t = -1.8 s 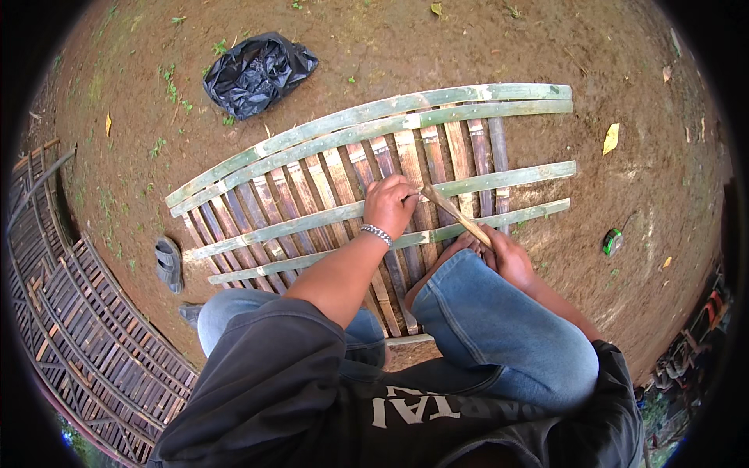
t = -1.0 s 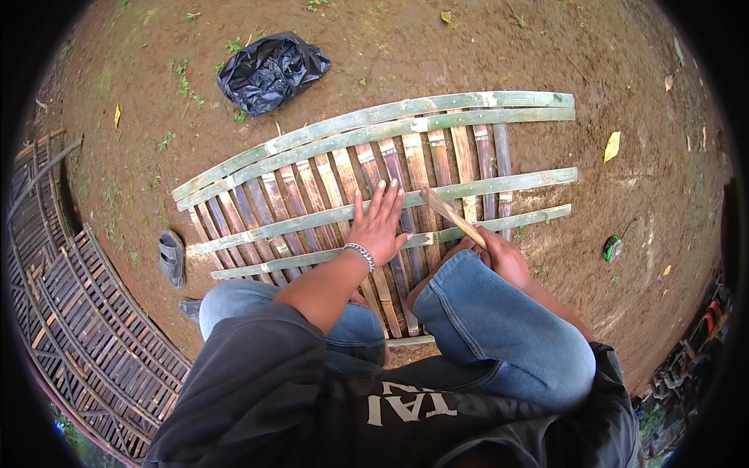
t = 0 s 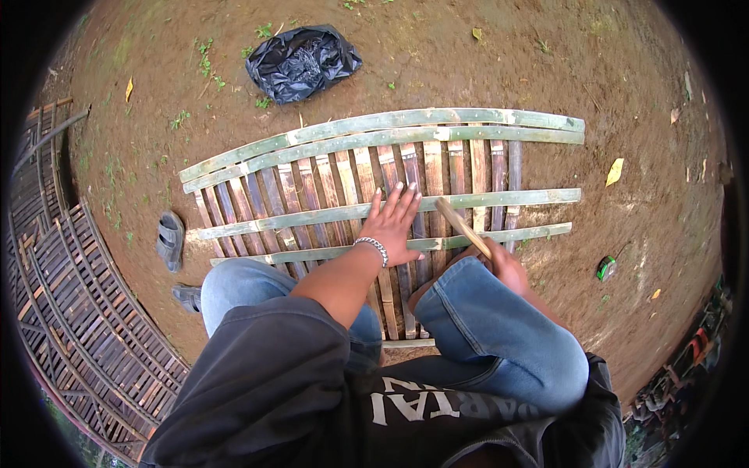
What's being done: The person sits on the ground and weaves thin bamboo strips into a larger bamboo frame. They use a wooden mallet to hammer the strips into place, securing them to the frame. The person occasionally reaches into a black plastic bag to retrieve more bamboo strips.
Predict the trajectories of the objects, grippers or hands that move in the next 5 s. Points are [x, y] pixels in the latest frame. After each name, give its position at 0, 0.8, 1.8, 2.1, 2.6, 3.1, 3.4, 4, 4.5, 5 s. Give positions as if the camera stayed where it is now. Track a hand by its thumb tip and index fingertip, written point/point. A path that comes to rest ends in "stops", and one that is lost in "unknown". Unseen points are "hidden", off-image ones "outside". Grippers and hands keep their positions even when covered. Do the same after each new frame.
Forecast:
hatchet with wooden handle: [460, 223] [485, 233] [489, 225] [511, 219] [509, 211] [501, 196] [487, 211] [451, 224] [452, 232] [453, 238]
right hand: [485, 265]/[485, 239] [495, 256]/[497, 234] [493, 264]/[499, 243] [505, 260]/[513, 242] [504, 254]/[511, 235] [496, 241]/[504, 221] [489, 254]/[495, 232] [484, 254]/[478, 231] stops

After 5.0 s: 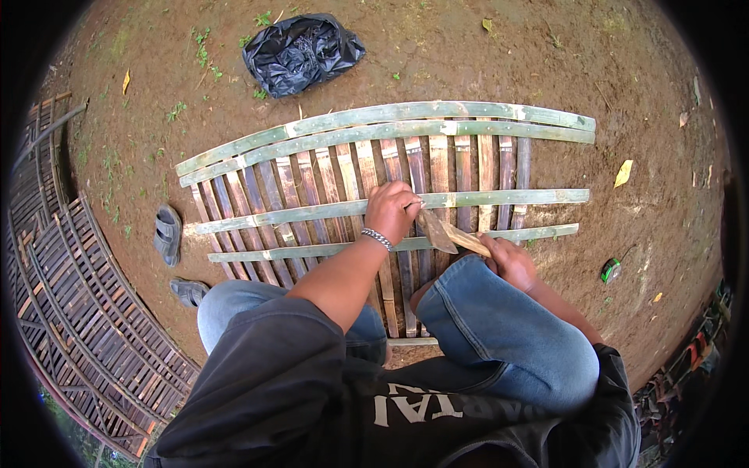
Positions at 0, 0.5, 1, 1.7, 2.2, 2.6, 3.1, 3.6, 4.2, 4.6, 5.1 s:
hatchet with wooden handle: [455, 236] [456, 231] [461, 217] [465, 231] [455, 216] [447, 219] [452, 219] [454, 216] [482, 219] [507, 211] [507, 208]
left hand: [413, 206]/[416, 203] [414, 204]/[415, 202] [415, 207]/[415, 198] [403, 200]/[385, 151] unknown
right hand: [488, 257]/[481, 233] [487, 255]/[480, 230] [492, 253]/[489, 228] [485, 255]/[482, 232] [485, 250]/[480, 226] [483, 255]/[476, 229] [489, 248]/[481, 224] [487, 251]/[482, 225] [501, 252]/[500, 232] [509, 254]/[514, 232] [510, 250]/[515, 229]

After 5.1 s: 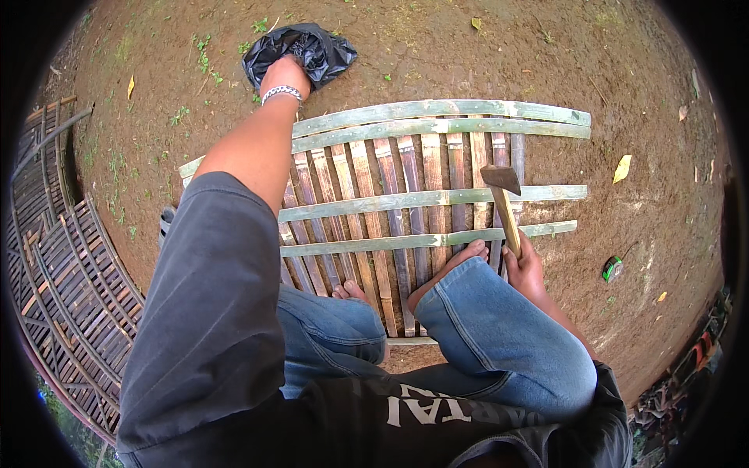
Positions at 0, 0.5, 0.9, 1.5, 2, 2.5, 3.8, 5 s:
hatchet with wooden handle: [503, 206] [535, 229] [531, 363] [549, 393] [544, 385] [575, 369] outside [479, 162]
left hand: [296, 70]/[297, 64] [289, 78]/[282, 74] [280, 320]/[282, 316] [278, 389]/[281, 381] [274, 425]/[278, 419] [298, 448]/[301, 440] outside [399, 196]/[398, 196]
right hand: [507, 248]/[512, 227] [518, 276]/[525, 263] [514, 398]/[523, 387] [531, 437]/[543, 416] [541, 439]/[554, 411] [570, 419]/[578, 396] outside [503, 248]/[507, 228]

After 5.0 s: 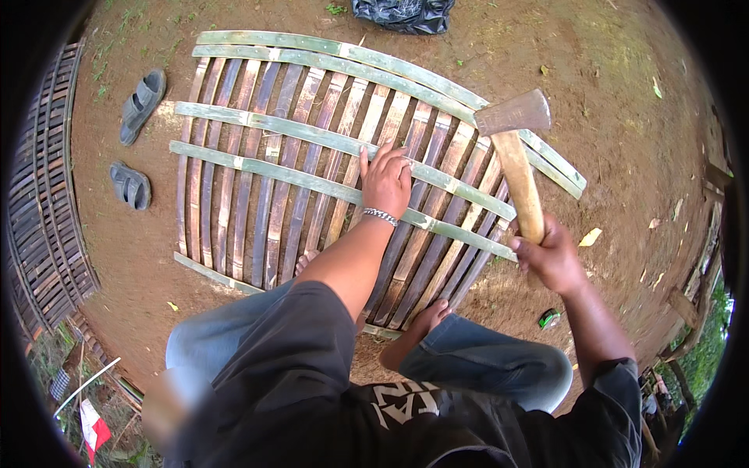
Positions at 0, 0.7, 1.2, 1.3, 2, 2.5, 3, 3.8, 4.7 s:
hatchet with wooden handle: [516, 164] [451, 191] [447, 190] [457, 190] [462, 173] [449, 194] [445, 191] [486, 173] [498, 144]
left hand: [408, 166]/[407, 165] [408, 170]/[408, 171] [407, 169]/[407, 170] [407, 169]/[407, 170] [397, 163]/[394, 146] [391, 115]/[377, 81] [387, 114]/[377, 80] [389, 113]/[379, 82] [410, 150]/[409, 151]
right hand: [509, 245]/[513, 231] [475, 230]/[474, 207] [471, 227]/[470, 204] [471, 227]/[470, 203] [478, 218]/[479, 194] [470, 229]/[472, 205] [467, 228]/[468, 201] [482, 214]/[489, 192] [469, 171]/[479, 167]

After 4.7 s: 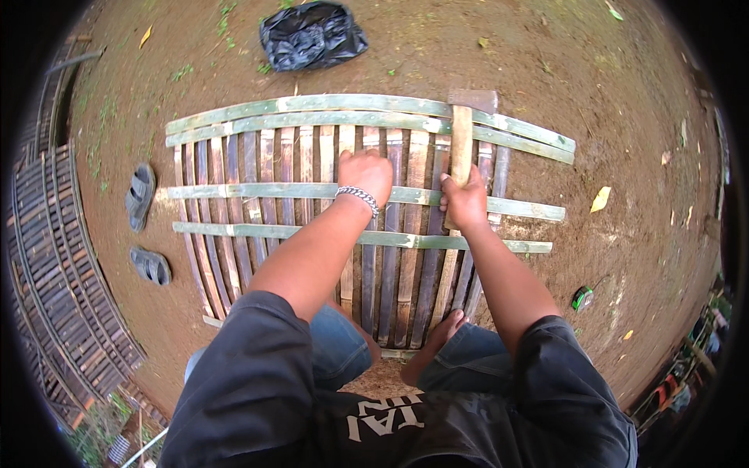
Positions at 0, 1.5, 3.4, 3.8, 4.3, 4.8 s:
hatchet with wooden handle: [462, 138] [462, 142] [462, 138] [461, 138] [460, 136] [436, 170]
left hand: [375, 176]/[376, 176] [309, 50]/[310, 44] [364, 194]/[359, 197] [364, 193]/[358, 197] [374, 191]/[371, 188] [374, 194]/[374, 192]
right hand: [441, 176]/[452, 168] [442, 181]/[454, 170] [441, 178]/[450, 170] [441, 179]/[450, 170] [441, 180]/[451, 171] [446, 220]/[452, 199]

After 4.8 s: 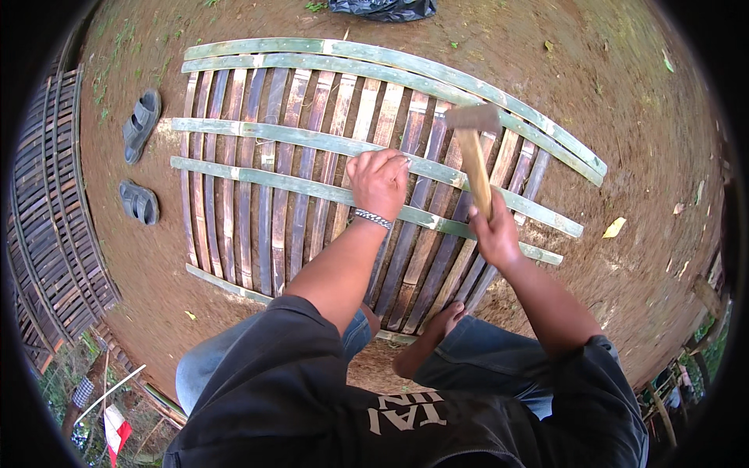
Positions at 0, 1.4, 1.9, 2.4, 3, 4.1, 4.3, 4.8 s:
hatchet with wooden handle: [473, 156] [457, 186] [456, 183] [447, 182] [450, 192] [457, 184] [459, 182] [453, 185]
left hand: [404, 164]/[405, 162] [407, 165]/[407, 167] [405, 166]/[405, 167] [406, 165]/[407, 166] [397, 119]/[387, 85] [396, 114]/[391, 79] [391, 115]/[386, 81] [395, 111]/[391, 77]
right hand: [473, 209]/[481, 189] [466, 232]/[470, 203] [471, 232]/[475, 203] [470, 232]/[471, 201] [472, 240]/[476, 214] [481, 236]/[481, 204] [468, 234]/[468, 204] [470, 233]/[473, 205]

